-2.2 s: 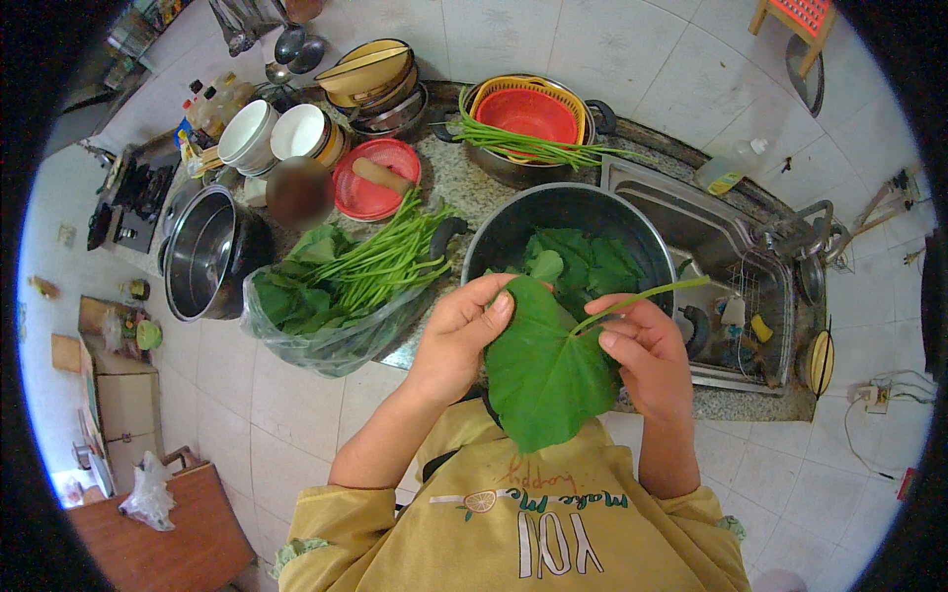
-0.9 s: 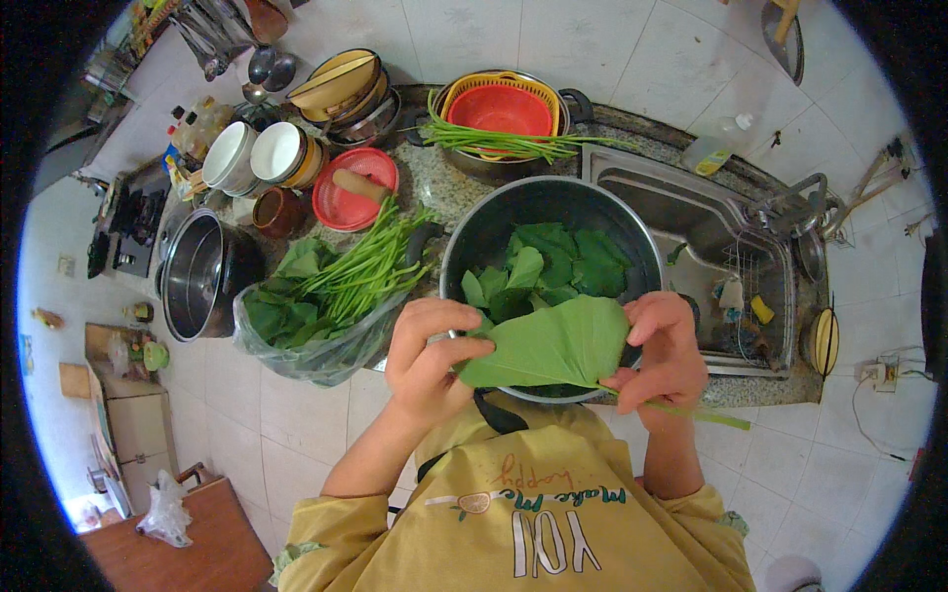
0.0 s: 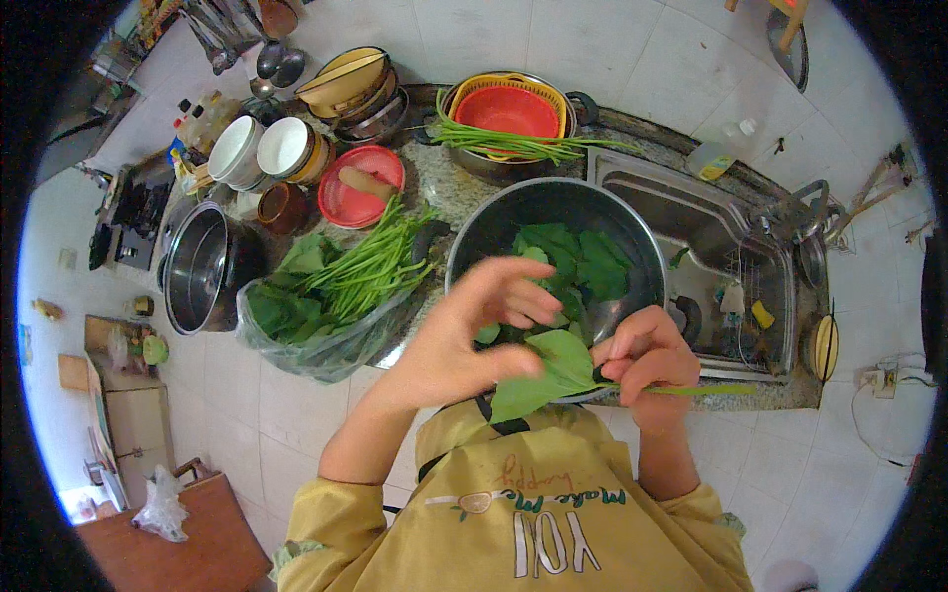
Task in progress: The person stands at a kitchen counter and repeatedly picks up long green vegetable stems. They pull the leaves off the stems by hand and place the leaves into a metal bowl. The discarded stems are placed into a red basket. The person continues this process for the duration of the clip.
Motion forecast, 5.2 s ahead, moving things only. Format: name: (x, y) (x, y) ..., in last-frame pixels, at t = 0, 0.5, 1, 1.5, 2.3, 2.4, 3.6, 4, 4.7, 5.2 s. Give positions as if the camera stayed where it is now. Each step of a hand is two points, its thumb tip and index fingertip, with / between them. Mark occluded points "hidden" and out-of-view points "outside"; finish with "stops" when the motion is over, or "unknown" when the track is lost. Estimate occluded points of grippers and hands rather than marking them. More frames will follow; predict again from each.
large green leaf: (545, 370) (552, 354) (540, 348) (547, 373) (544, 377) (545, 377) (547, 345) stops
green leaf stalk: (678, 391) (689, 363) (668, 334) (639, 324) (623, 318) (623, 317) (633, 282) (556, 308) (506, 145) (516, 149)
left hand: (542, 350)/(541, 266) (542, 339)/(547, 274) (546, 334)/(552, 284) (565, 350)/(568, 321) (550, 341)/(562, 337) (551, 341)/(562, 337) (543, 300)/(552, 274) (545, 273)/(544, 260) (334, 324)/(339, 330) (339, 324)/(343, 330)
right hand: (599, 372)/(620, 398) (619, 345)/(632, 373) (606, 343)/(614, 354) (593, 336)/(592, 325) (591, 324)/(586, 322) (590, 323)/(585, 322) (612, 300)/(606, 312) (560, 329)/(569, 327) (514, 146)/(516, 143) (526, 152)/(528, 141)

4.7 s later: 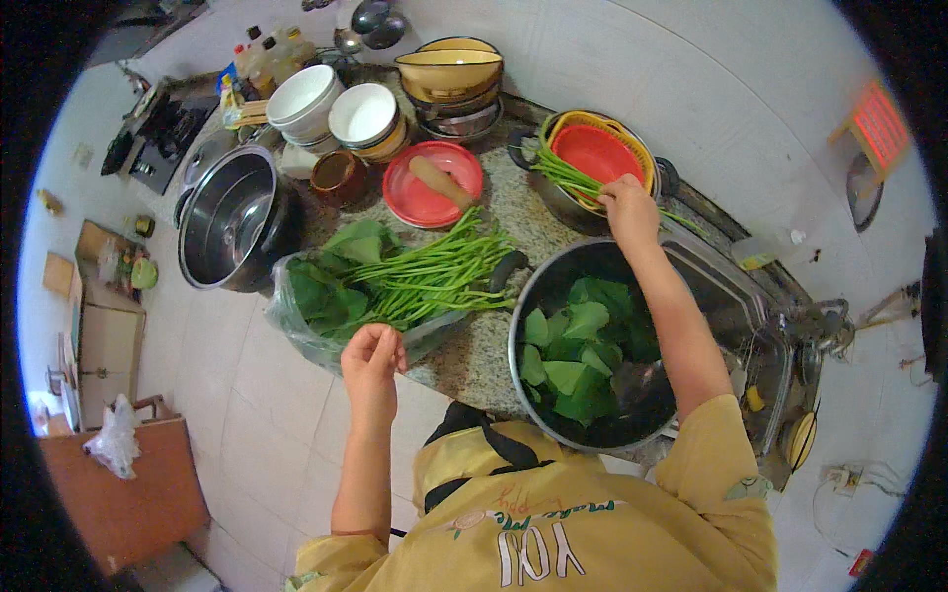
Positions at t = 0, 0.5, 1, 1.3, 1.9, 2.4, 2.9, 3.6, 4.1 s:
green leaf: hidden hidden hidden (356, 244) (555, 390) (575, 405) (586, 411) (572, 397) (598, 388)
thin green leaf stalk: hidden hidden hidden hidden (607, 326) (651, 339) (649, 340) (635, 339) (657, 330)
left hand: (388, 329)/(393, 337) (389, 328)/(390, 335) (391, 268)/(394, 256) (384, 261)/(384, 254) (564, 367)/(578, 346) (574, 381)/(591, 371) (591, 400)/(600, 378) (594, 376)/(590, 371) (595, 422)/(599, 373)
right hand: (604, 197)/(604, 194) (609, 204)/(614, 194) (588, 246)/(589, 239) (610, 287)/(609, 281) (589, 352)/(590, 348) (640, 349)/(623, 352) (636, 353)/(623, 353) (623, 359)/(609, 357) (648, 344)/(634, 343)

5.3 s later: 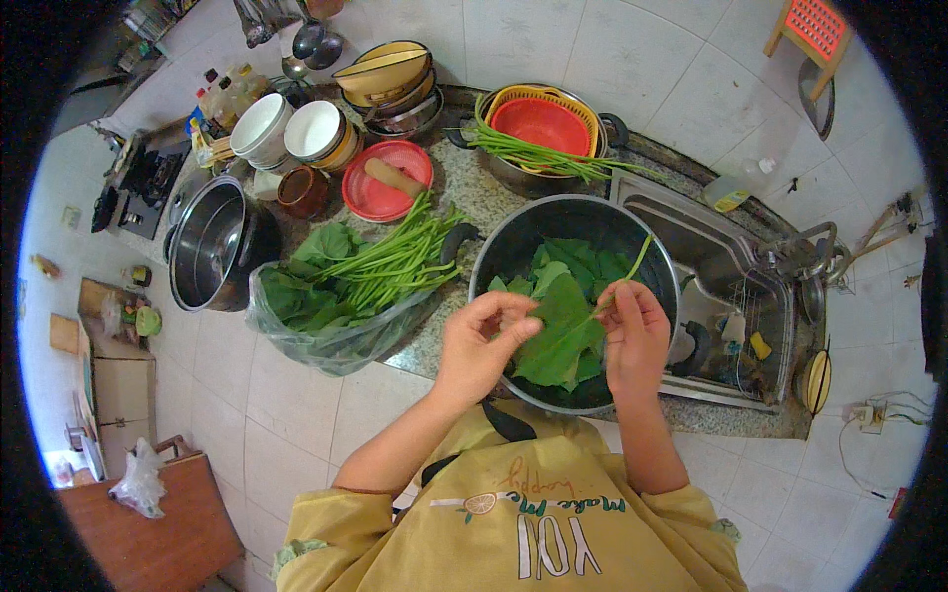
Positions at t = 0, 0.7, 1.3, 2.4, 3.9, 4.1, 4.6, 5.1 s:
green leaf: (561, 334) (550, 358) (577, 377) (562, 344) (559, 350) (570, 354) (580, 379) (565, 386)
thin green leaf stalk: (634, 266) (598, 284) (550, 309) (569, 333) (557, 305) (560, 293) (569, 288) (588, 300)
left hand: (531, 319)/(527, 304) (494, 284)/(500, 264) (521, 306)/(526, 296) (535, 347)/(547, 335) (561, 325)/(564, 319) (568, 321)/(569, 314) (584, 346)/(582, 293) (559, 336)/(563, 294)
right hand: (625, 288)/(613, 288) (592, 306)/(588, 304) (576, 332)/(578, 327) (588, 331)/(592, 323) (664, 327)/(667, 309) (587, 363)/(595, 322) (602, 344)/(603, 317) (610, 347)/(600, 320)

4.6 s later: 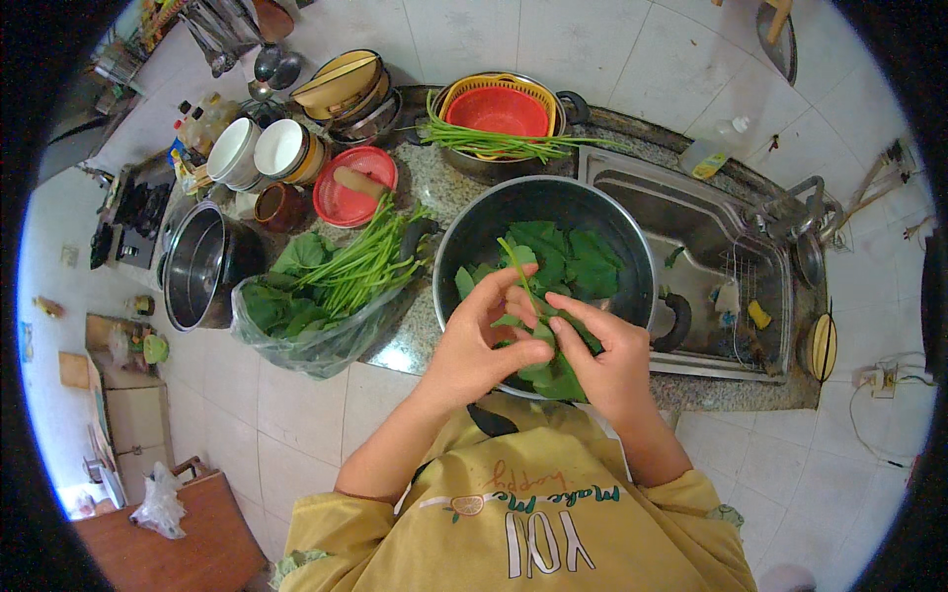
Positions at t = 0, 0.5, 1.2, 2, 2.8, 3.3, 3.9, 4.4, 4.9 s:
green leaf: (551, 363) (536, 371) (531, 362) (543, 356) (514, 335) stops
thin green leaf stalk: (517, 269) (538, 279) (534, 278) (569, 307) (486, 141) (475, 133) hidden hidden hidden
few leafy green stems: hidden hidden hidden hidden hidden (343, 255) (343, 255) (317, 243) (347, 247)
left hand: (538, 328)/(533, 273) (511, 319)/(512, 276) (523, 328)/(512, 296) (537, 332)/(541, 324) (476, 328)/(472, 292) (367, 336)/(371, 323) (341, 276)/(342, 258) (312, 261)/(309, 257) (329, 264)/(330, 249)
right hand: (558, 324)/(557, 296) (565, 326)/(553, 300) (552, 336)/(540, 314) (558, 311)/(557, 304) (493, 146)/(495, 137) (480, 127)/(481, 121) (472, 250)/(468, 239) (505, 269)/(500, 259) (394, 272)/(387, 258)

